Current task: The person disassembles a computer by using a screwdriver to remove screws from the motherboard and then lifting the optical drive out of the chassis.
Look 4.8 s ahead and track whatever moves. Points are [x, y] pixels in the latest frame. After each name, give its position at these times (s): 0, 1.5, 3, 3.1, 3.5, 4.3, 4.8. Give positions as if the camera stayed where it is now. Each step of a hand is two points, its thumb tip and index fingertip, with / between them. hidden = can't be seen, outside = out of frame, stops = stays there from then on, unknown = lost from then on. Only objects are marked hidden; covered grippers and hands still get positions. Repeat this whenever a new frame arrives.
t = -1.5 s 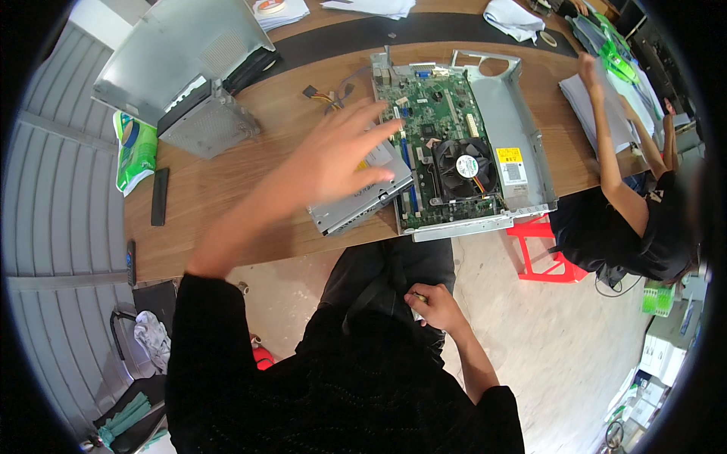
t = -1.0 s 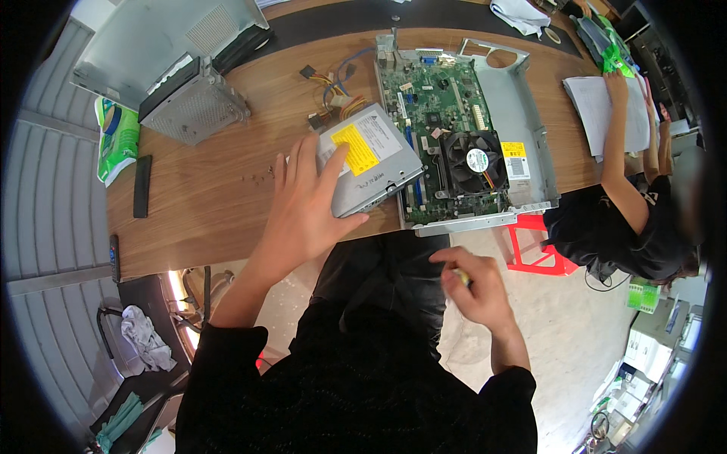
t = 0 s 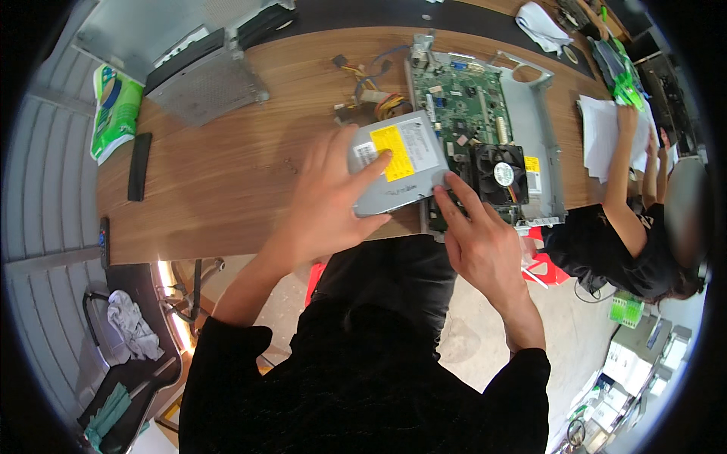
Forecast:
silver power supply with yellow label: [393, 163] [386, 162] [383, 150] [383, 150] [383, 154] [396, 155] [392, 155]
yellow-handled screwdriver wrapped in plastic: [528, 274] [516, 288] hidden hidden [508, 282] [635, 238] [586, 197]
left hand: [378, 216]/[391, 158] [395, 213]/[399, 203] [419, 194]/[425, 183] [418, 194]/[425, 182] [414, 202]/[416, 193] [431, 197]/[429, 187] [432, 192]/[433, 185]

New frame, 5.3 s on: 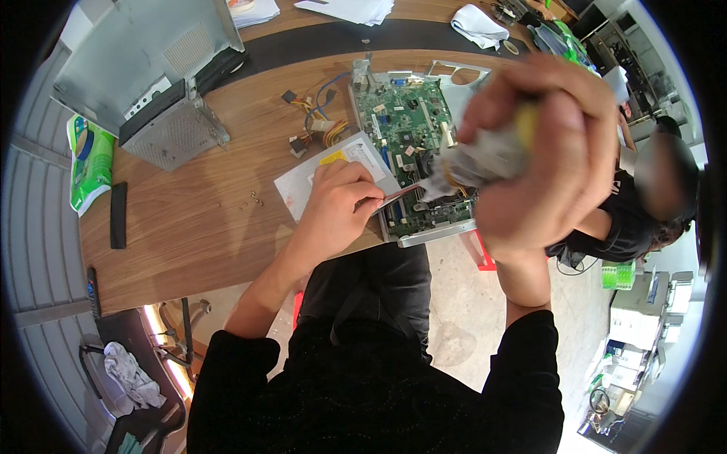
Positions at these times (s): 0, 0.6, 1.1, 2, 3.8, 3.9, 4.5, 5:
silver power supply with yellow label: [337, 178] [331, 174] [323, 185] [324, 187] [331, 176] [330, 176] [326, 186] [330, 180]
yellow-handled screwdriver wrapped in plastic: [471, 165] [444, 171] [416, 133] [440, 146] [446, 145] [442, 139] [421, 153] [454, 181]
left hand: [378, 203]/[381, 198] [380, 204]/[376, 192] [380, 187]/[382, 171] [382, 203]/[385, 188] [388, 202]/[385, 192] [388, 201]/[385, 192] [382, 203]/[388, 193] [377, 203]/[386, 193]
right hand: [562, 100]/[507, 50] [400, 188]/[431, 86] [409, 158]/[395, 61] [431, 168]/[427, 71] [424, 172]/[403, 75] [424, 165]/[405, 69] [426, 188]/[414, 80] [493, 145]/[439, 108]

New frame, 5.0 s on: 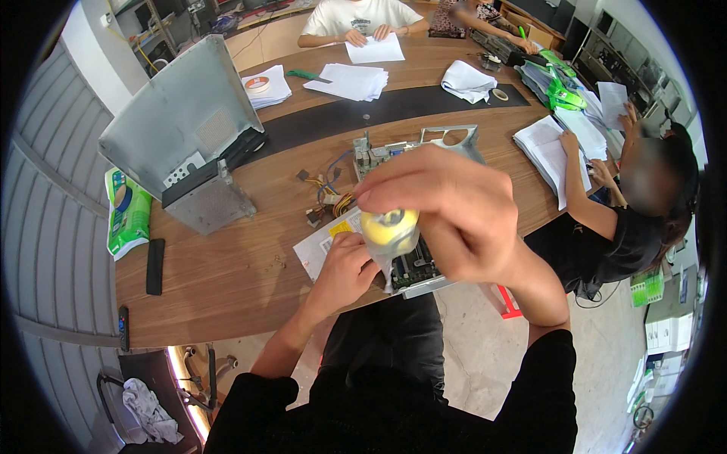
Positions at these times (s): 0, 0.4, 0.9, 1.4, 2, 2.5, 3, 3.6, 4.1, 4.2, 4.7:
yellow-handled screwdriver wrapped in plastic: [389, 236] [398, 187] [388, 197] [391, 175] [392, 190] [389, 182] [382, 191] [395, 196] [400, 185] [377, 195] [387, 228]
right hand: [426, 206]/[364, 194] [376, 208]/[400, 163] [383, 218]/[355, 178] [369, 197]/[376, 151] [385, 183]/[347, 151] [357, 206]/[365, 150] [352, 220]/[353, 160] [389, 194]/[363, 151] [383, 194]/[352, 154] [387, 195]/[354, 156] [398, 213]/[359, 180]

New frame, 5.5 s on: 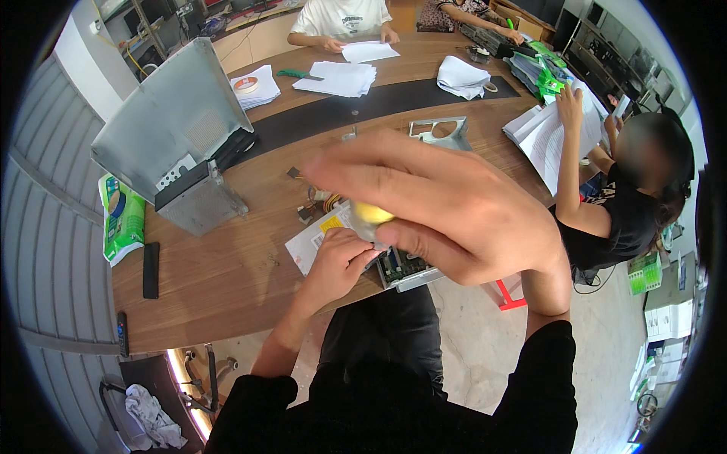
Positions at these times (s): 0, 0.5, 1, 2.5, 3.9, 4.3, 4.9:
yellow-handled screwdriver wrapped in plastic: [369, 219] [375, 212] [383, 184] [357, 203] [363, 194] [365, 187] [357, 204]
right hand: [367, 240]/[339, 182] [381, 232]/[356, 158] [396, 204]/[374, 143] [355, 240]/[347, 186] [362, 214]/[352, 167] [355, 214]/[355, 158] [333, 220]/[331, 156]

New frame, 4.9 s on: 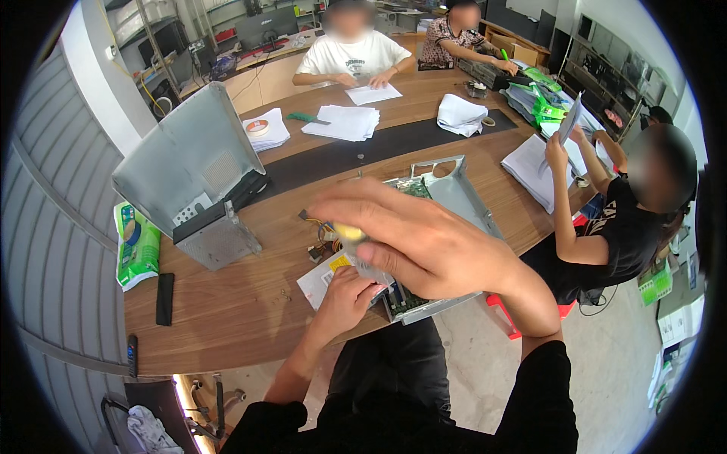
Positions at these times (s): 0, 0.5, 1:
yellow-handled screwdriver wrapped in plastic: [360, 246] [379, 227] [421, 228]
left hand: [381, 291]/[381, 282] [379, 288]/[382, 283] [337, 288]/[334, 272]
right hand: [340, 260]/[338, 206] [365, 243]/[374, 214] [419, 239]/[440, 174]

